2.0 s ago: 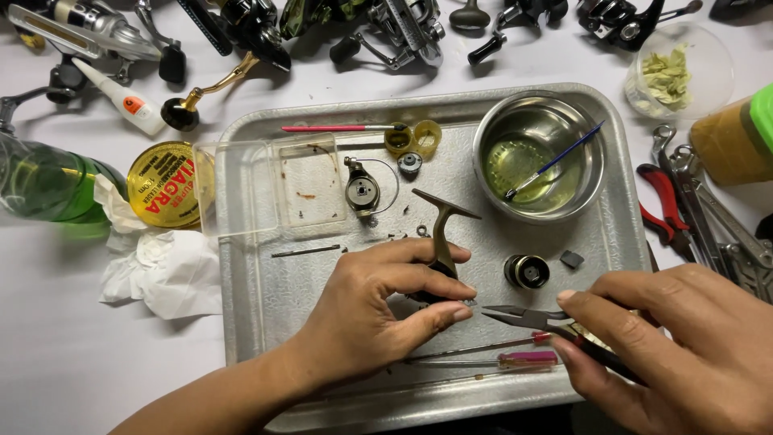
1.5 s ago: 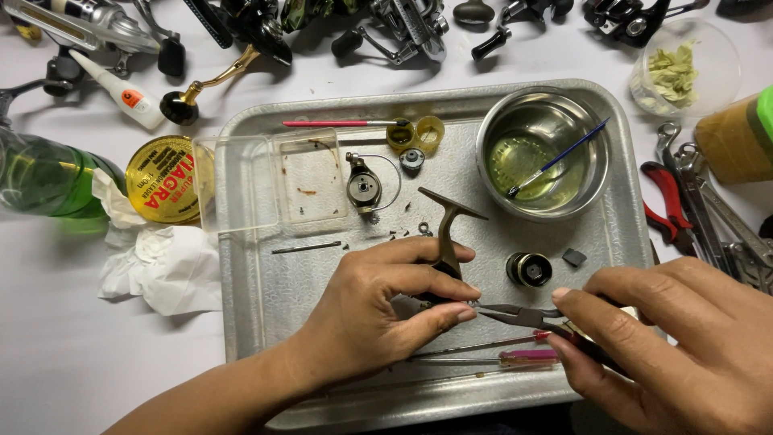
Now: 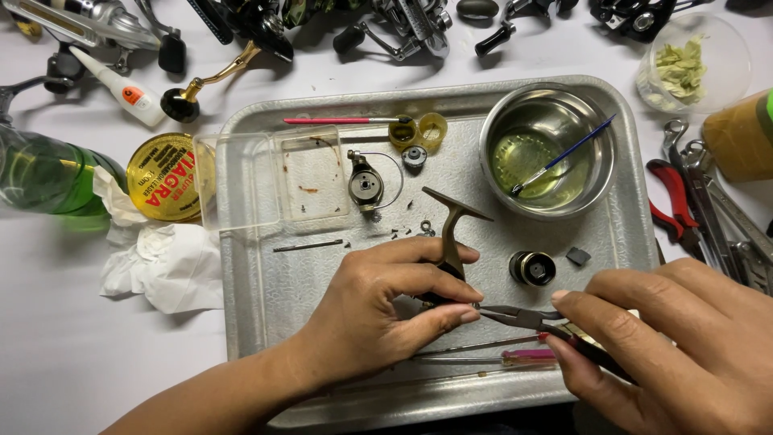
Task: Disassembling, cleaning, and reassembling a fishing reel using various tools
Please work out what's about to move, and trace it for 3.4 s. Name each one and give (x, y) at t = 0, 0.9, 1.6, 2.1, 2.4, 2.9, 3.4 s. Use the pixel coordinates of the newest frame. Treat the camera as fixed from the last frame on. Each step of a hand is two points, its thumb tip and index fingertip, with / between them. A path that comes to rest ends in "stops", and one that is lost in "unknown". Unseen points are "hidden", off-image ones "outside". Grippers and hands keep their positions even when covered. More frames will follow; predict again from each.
black and bronze reel body: (448, 260) (447, 273) (441, 291) (440, 293) (439, 295) (436, 292) (433, 290)
black-handled needle-nose pliers: (563, 329) (570, 322) (531, 314) (505, 303) (494, 302) (477, 295) (473, 294)
tiny metal clip: (477, 306) (491, 295) (467, 294) hidden hidden hidden hidden
left hand: (474, 313)/(477, 298) (472, 320)/(480, 265) (465, 322)/(474, 262) (462, 323)/(473, 263) (460, 325)/(473, 264) (457, 324)/(469, 259) (443, 320)/(467, 262)
right hand: (543, 340)/(561, 297) (561, 327)/(575, 290) (525, 328)/(542, 283) (503, 331)/(523, 276) (487, 331)/(522, 280) (472, 303)/(529, 294) (463, 310)/(537, 304)

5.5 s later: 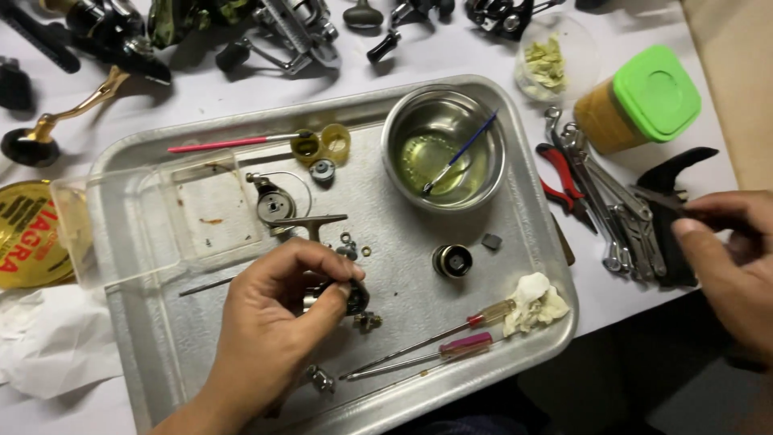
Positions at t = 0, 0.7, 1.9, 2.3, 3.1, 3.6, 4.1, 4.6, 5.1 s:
black-handled needle-nose pliers: (688, 214) (588, 209) (521, 219) stops
pink-handled screwdriver: (425, 358) (425, 358) (550, 351) (541, 282) (464, 294) (447, 301) (466, 318) (453, 320) (448, 320)
right hand: (687, 222)/(690, 207) (596, 224)/(604, 206) (599, 338)/(590, 328) (565, 279)/(567, 295) (442, 286)/(416, 287) (432, 296)/(427, 298) (466, 331)/(425, 318) (438, 343)/(413, 317) (420, 327)/(410, 314)

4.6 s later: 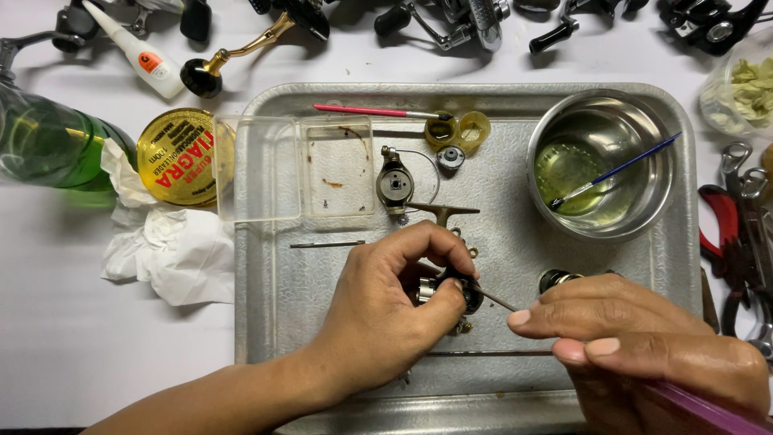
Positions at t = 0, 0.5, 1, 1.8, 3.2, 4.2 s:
black and bronze reel body: (449, 285) (449, 285) (456, 285) (425, 245) (365, 175) (346, 167)
pink-handled screwdriver: (628, 370) (630, 370) (630, 329) (707, 273) (496, 382) (507, 390)
left hand: (457, 283)/(469, 279) (458, 283)/(470, 279) (461, 280)/(479, 269) (484, 283)/(454, 227) (339, 187)/(364, 101) (392, 201)/(346, 114)
right hand: (579, 382)/(561, 346) (564, 358)/(565, 344) (559, 314)/(596, 314) outside/(743, 273) (536, 394)/(505, 368) (459, 261)/(441, 237)

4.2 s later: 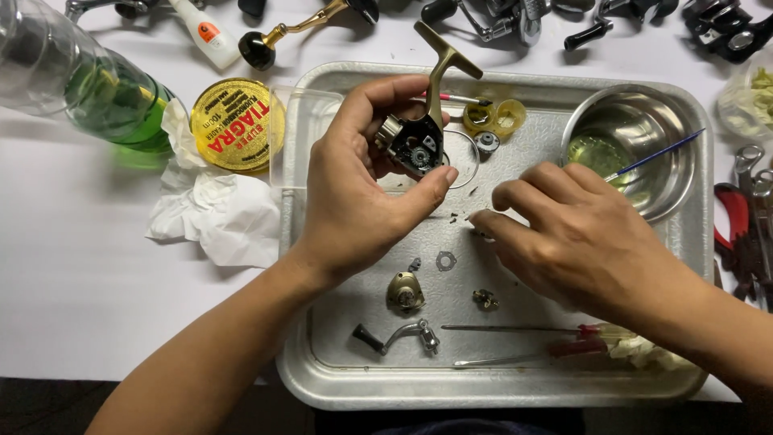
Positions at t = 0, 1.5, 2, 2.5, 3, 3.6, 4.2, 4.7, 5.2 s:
black and bronze reel body: (418, 135) (387, 118) (419, 140) (490, 241) (484, 247) (478, 248) (482, 246) stops
left hand: (457, 169)/(425, 85) (425, 142)/(373, 91) (453, 173)/(412, 110) (506, 282)/(506, 210) (500, 292)/(503, 221) (490, 293)/(501, 224) (506, 291)/(498, 218) (513, 300)/(497, 219) (512, 298)/(497, 219)
right hand: (498, 238)/(483, 215) (424, 219)/(433, 223) (475, 229)/(477, 220) (522, 255)/(534, 252) (521, 257)/(519, 251) (526, 244)/(506, 247) (511, 253)/(500, 243) (513, 256)/(504, 250) (519, 249)/(516, 241)

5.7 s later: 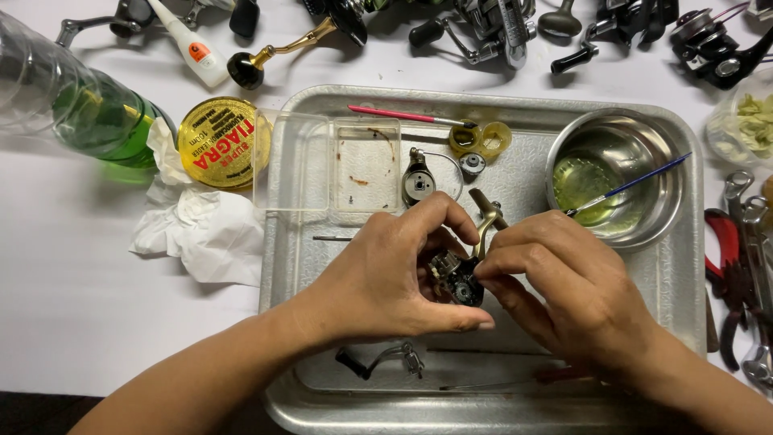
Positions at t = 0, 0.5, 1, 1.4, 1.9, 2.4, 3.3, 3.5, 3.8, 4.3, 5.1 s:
pink-handled screwdriver: (522, 381) (522, 381) (522, 381) (522, 381) (522, 381) (522, 381) (533, 381) (533, 382) (532, 382) (545, 390) (517, 405)
left hand: (489, 328)/(469, 244) (489, 328)/(462, 250) (489, 324)/(457, 253) (487, 325)/(457, 261) (487, 327)/(459, 263) (488, 325)/(462, 259) (484, 312)/(466, 257) (485, 313)/(466, 257) (488, 317)/(469, 262) (481, 321)/(468, 263) (477, 315)/(462, 259)
right hand: (487, 275)/(487, 263) (479, 278)/(483, 269) (480, 283)/(482, 278) (479, 283)/(482, 281) (476, 286)/(479, 280) (556, 257)/(566, 247) (602, 377)/(601, 367) (595, 381)/(596, 371) (561, 389)/(567, 369) (603, 406)/(586, 386) (578, 391)/(569, 368)

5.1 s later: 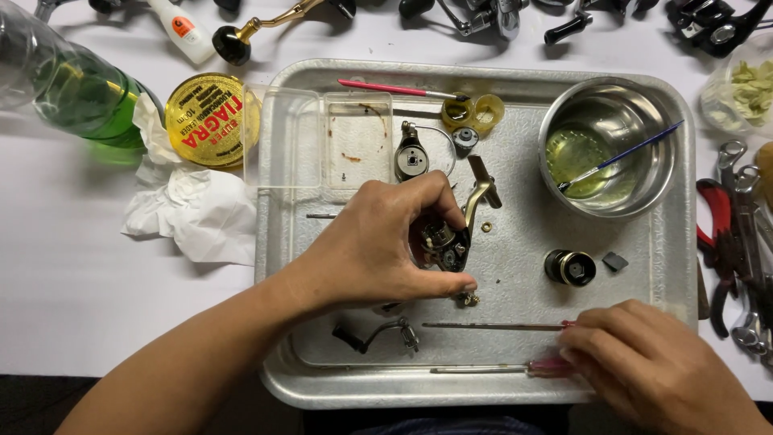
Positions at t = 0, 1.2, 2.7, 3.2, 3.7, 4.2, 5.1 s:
black and bronze reel body: (448, 240) (446, 241) (448, 243) (451, 247) (451, 248) (450, 252) (459, 267)
long screwdriver with red and amber handle: (525, 326) (642, 297) (653, 297) (662, 276) (671, 255) (540, 208) (468, 269)
left hand: (470, 285)/(454, 229) (469, 287)/(453, 232) (470, 290)/(454, 234) (466, 292)/(456, 240) (467, 293)/(457, 239) (480, 310)/(458, 240) (477, 331)/(465, 259)
right hand: (570, 360)/(561, 338) (729, 307)/(727, 347) (729, 320)/(746, 346) unknown

